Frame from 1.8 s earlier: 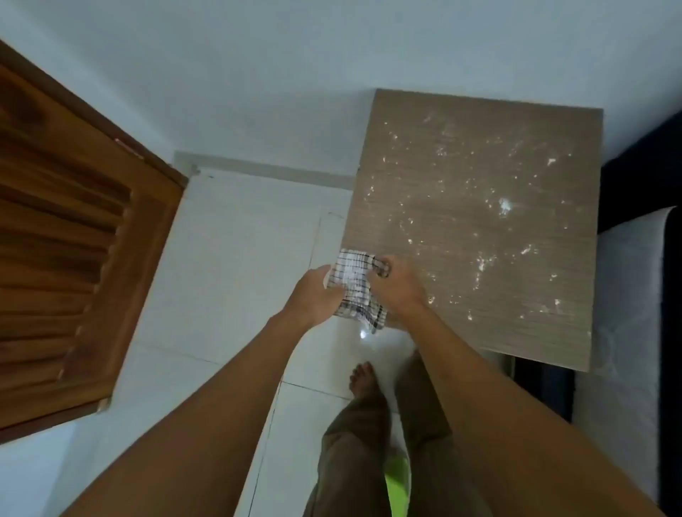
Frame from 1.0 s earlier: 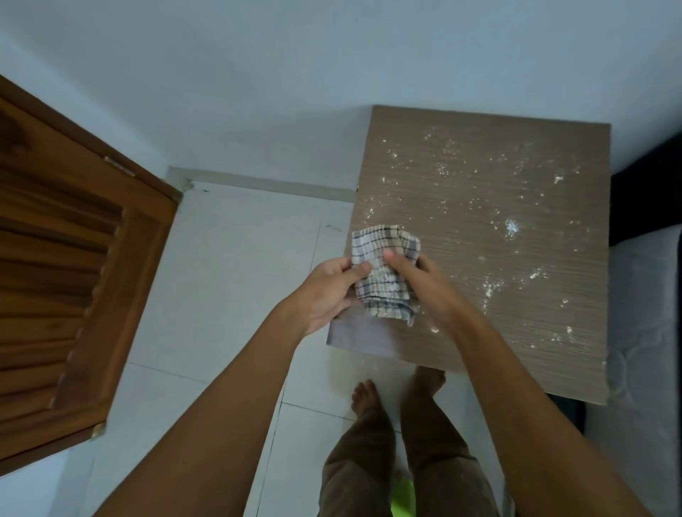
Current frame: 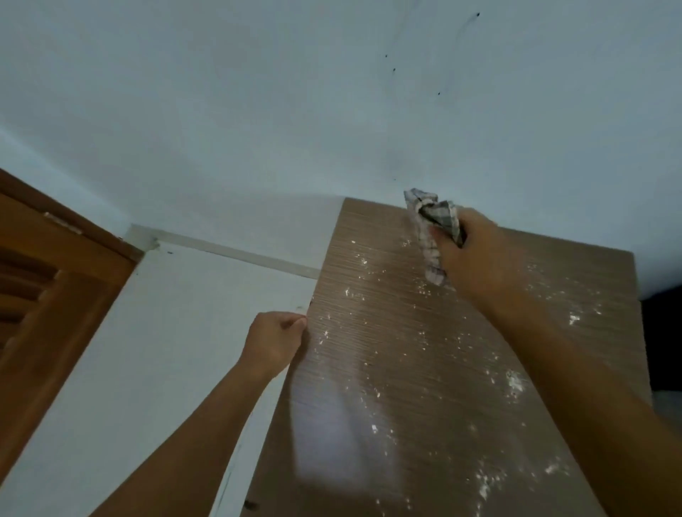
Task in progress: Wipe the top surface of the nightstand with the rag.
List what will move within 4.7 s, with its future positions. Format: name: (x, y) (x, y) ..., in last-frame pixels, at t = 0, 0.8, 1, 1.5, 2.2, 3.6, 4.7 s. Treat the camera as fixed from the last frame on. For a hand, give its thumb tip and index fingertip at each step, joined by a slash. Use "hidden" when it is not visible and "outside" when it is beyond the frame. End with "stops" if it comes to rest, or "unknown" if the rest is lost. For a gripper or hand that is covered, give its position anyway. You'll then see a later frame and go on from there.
checkered rag: (432, 226) (355, 228) (339, 262) (353, 392) (399, 218) (393, 218) (342, 493)
left hand: (301, 321)/(312, 329) (304, 319)/(309, 320) (304, 320)/(310, 321) (299, 334)/(312, 331) (304, 326)/(304, 322) (326, 314)/(334, 274) (294, 365)/(297, 358)
right hand: (432, 224)/(426, 222) (369, 238)/(346, 213) (356, 274)/(324, 250) (370, 417)/(333, 395) (415, 220)/(397, 208) (404, 220)/(389, 217) (363, 511)/(322, 482)

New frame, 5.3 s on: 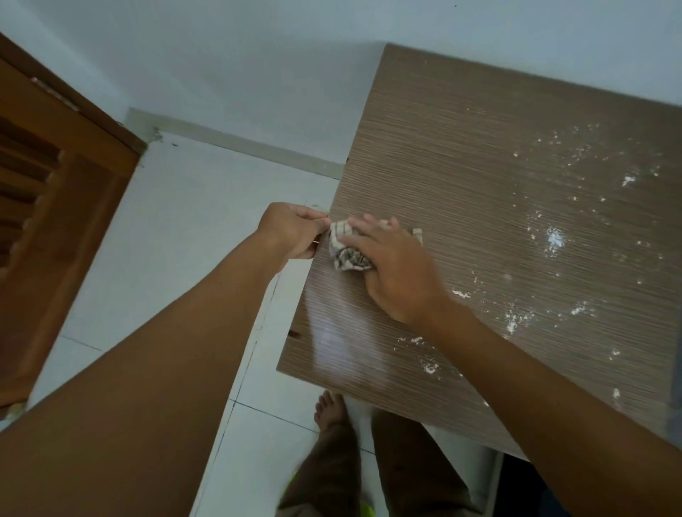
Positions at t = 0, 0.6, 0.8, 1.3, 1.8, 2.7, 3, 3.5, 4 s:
checkered rag: (354, 247) (530, 253) (611, 148) (504, 64) (472, 181) (555, 57) (536, 101) (489, 306) outside
left hand: (329, 221)/(329, 221) (418, 236)/(414, 202) (438, 219)/(433, 171) (450, 217)/(445, 148) (415, 180)/(436, 146) (447, 207)/(441, 149) (448, 208)/(441, 149) (447, 208)/(440, 149) (521, 190)/(506, 143)
right hand: (371, 264)/(344, 235) (534, 261)/(516, 224) (618, 159)/(602, 128) (524, 68)/(500, 51) (483, 201)/(458, 167) (581, 66)/(560, 35) (554, 123)/(532, 85) (487, 339)/(464, 303) outside

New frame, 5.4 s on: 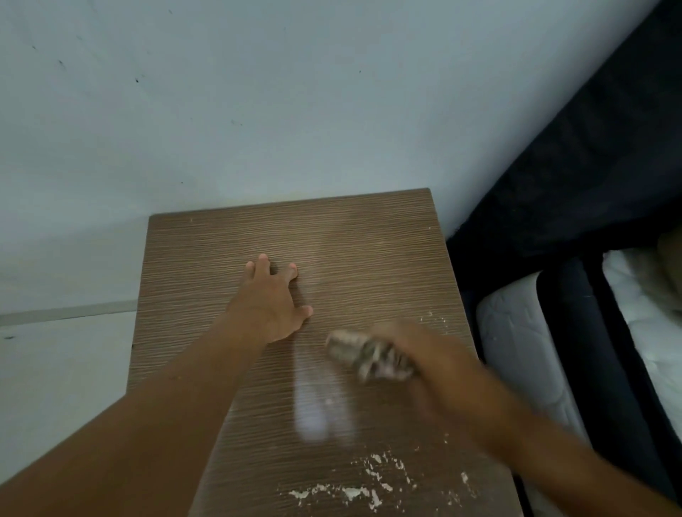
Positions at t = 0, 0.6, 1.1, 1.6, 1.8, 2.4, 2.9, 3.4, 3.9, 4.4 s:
checkered rag: (370, 356) (369, 213) (370, 399) (408, 210) (417, 246) (428, 421) (384, 387) (327, 398) (448, 475) (489, 482)
left hand: (313, 303)/(294, 258) (313, 303)/(294, 259) (312, 304)/(294, 260) (311, 303)/(292, 260) (311, 304)/(292, 261) (309, 311)/(294, 272) (296, 351)/(294, 314) (268, 387)/(285, 333) (301, 400)/(292, 345) (305, 411)/(298, 358)
right hand: (398, 366)/(362, 336) (386, 228)/(364, 206) (381, 412)/(355, 376) (431, 226)/(409, 202) (439, 268)/(414, 236) (442, 457)/(413, 401) (403, 408)/(389, 365) (343, 430)/(314, 385) (462, 503)/(450, 449) outside/(488, 459)

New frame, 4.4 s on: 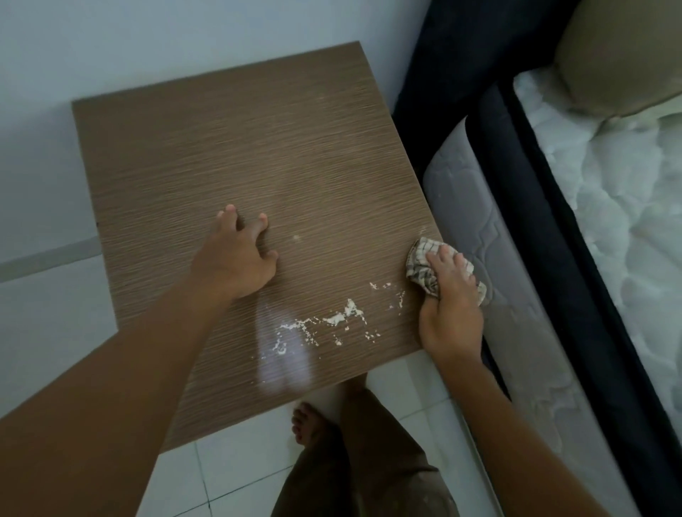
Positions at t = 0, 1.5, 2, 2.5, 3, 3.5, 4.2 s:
checkered rag: (435, 268) (349, 324) (362, 198) (299, 354) (280, 199) (274, 360) (218, 391)
left hand: (278, 247)/(263, 211) (272, 245)/(262, 210) (267, 246)/(262, 212) (251, 254)/(260, 222) (216, 293)/(225, 262) (200, 324)/(207, 288) (175, 322)/(175, 291)
right hand: (438, 299)/(432, 252) (357, 344)/(338, 299) (377, 215)/(366, 186) (311, 375)/(285, 338) (296, 212)/(284, 187) (299, 374)/(258, 359) (235, 400)/(204, 394)

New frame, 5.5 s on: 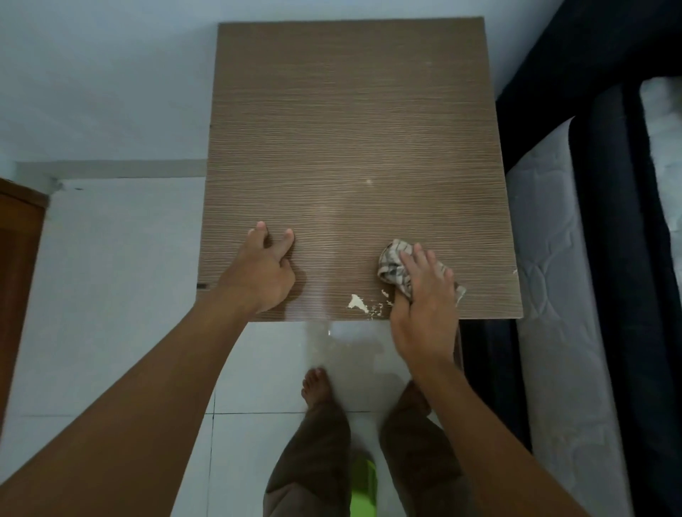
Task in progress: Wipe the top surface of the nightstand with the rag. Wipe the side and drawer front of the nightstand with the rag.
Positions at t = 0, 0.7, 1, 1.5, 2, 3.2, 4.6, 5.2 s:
checkered rag: (405, 270) (376, 276) (316, 320) (332, 241) (253, 283) (221, 374) (374, 161) (340, 234)
left hand: (287, 256)/(290, 228) (278, 263)/(290, 231) (275, 265)/(290, 232) (200, 253)/(201, 228) (177, 269)/(210, 275) (197, 270)/(206, 272) (301, 182)/(280, 177) (249, 239)/(253, 231)
right hand: (406, 291)/(405, 251) (382, 298)/(378, 268) (319, 345)/(306, 307) (344, 260)/(331, 228) (265, 304)/(244, 265) (239, 381)/(212, 354) (376, 137)/(364, 153) (331, 232)/(328, 233)

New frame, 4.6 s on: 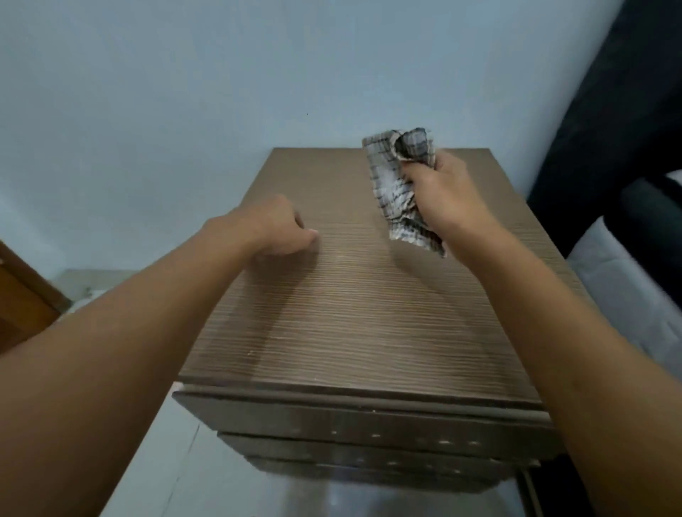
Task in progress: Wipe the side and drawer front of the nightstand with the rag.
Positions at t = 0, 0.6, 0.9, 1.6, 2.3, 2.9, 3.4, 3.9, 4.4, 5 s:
checkered rag: (402, 187) (360, 261) (269, 299) (200, 295) (196, 374) outside outside (494, 352) (454, 358) (240, 516)
left hand: (321, 233)/(300, 236) (250, 265)/(257, 272) (153, 324)/(175, 349) (126, 339)/(164, 338) (113, 353)/(159, 347) (174, 388)/(195, 400) (190, 390)/(201, 390) (189, 386)/(195, 386) (192, 383)/(194, 386) (177, 388)/(191, 408)
right hand: (403, 160)/(391, 175) (349, 254)/(346, 262) (278, 307)/(276, 295) (181, 303)/(196, 286) (222, 383)/(196, 340) (340, 513)/(318, 476) outside (514, 371)/(493, 354) (454, 365)/(450, 326) (264, 509)/(223, 467)

